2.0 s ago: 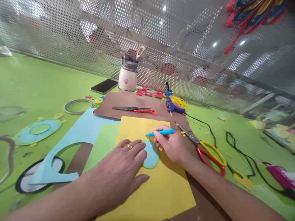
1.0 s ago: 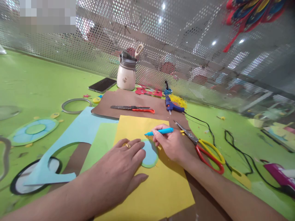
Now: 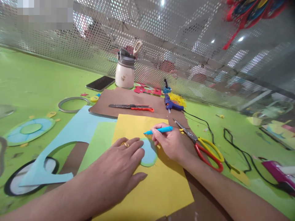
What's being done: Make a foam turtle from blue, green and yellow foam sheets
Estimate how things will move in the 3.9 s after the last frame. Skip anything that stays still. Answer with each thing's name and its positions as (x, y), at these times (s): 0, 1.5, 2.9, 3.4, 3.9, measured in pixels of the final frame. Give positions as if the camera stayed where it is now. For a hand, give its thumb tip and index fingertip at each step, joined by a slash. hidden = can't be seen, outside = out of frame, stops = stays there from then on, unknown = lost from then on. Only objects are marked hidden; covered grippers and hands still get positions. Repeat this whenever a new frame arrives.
blue marker pen: (159, 131) (159, 130) (164, 128) stops
right hand: (153, 129)/(152, 133) (153, 129)/(153, 132) (159, 125)/(159, 131) (158, 126)/(158, 133) (157, 126)/(159, 135)

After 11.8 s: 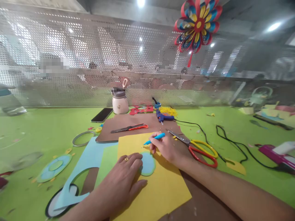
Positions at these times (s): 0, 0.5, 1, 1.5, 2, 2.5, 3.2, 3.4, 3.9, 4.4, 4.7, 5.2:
blue marker pen: (154, 139) (154, 140) (153, 141) (153, 141) (152, 141) (152, 141) (154, 139) (153, 140) (152, 141) (152, 140) (152, 141) (161, 132)
right hand: (150, 138)/(152, 143) (149, 140)/(151, 145) (148, 140)/(150, 146) (147, 140)/(149, 146) (147, 140)/(149, 144) (147, 141)/(149, 144) (150, 138)/(151, 147) (149, 138)/(151, 145) (147, 140)/(148, 145) (147, 141)/(148, 145) (148, 139)/(150, 145) (156, 130)/(156, 133)

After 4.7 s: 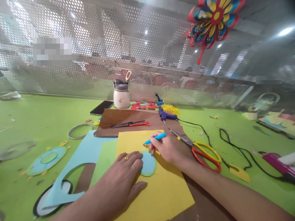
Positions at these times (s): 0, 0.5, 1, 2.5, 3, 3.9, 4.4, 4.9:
blue marker pen: (155, 139) (166, 131) (175, 144) (175, 160) (170, 164) (171, 163) stops
left hand: (143, 182)/(143, 172) (143, 181)/(143, 172) (144, 179)/(144, 171) (140, 164)/(137, 158) (133, 157)/(136, 156) (137, 156)/(134, 152) (137, 164)/(138, 155) (142, 178)/(142, 158)
right hand: (150, 137)/(151, 144) (160, 128)/(159, 132) (168, 144)/(163, 142) (168, 165)/(161, 154) (164, 172)/(157, 159) (165, 170)/(158, 157) (166, 170)/(158, 159) (166, 168)/(158, 157)

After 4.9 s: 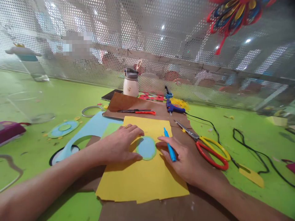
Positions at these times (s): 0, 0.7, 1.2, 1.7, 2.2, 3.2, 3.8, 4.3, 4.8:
blue marker pen: (170, 145) (182, 137) (181, 131) (169, 123) (124, 117) (152, 109) (159, 115) stops
left hand: (140, 156)/(142, 140) (139, 138)/(139, 137) (139, 132)/(133, 137) (136, 152)/(136, 150) (136, 155)/(138, 154) (137, 155)/(138, 154) (130, 136)/(134, 137) (141, 134)/(137, 132) (144, 131)/(137, 128)
right hand: (164, 152)/(157, 140) (175, 138)/(169, 129) (173, 136)/(171, 125) (169, 127)/(165, 112) (124, 122)/(122, 120) (151, 112)/(150, 110) (157, 139)/(159, 137) (150, 159)/(154, 147) (150, 159)/(153, 145)

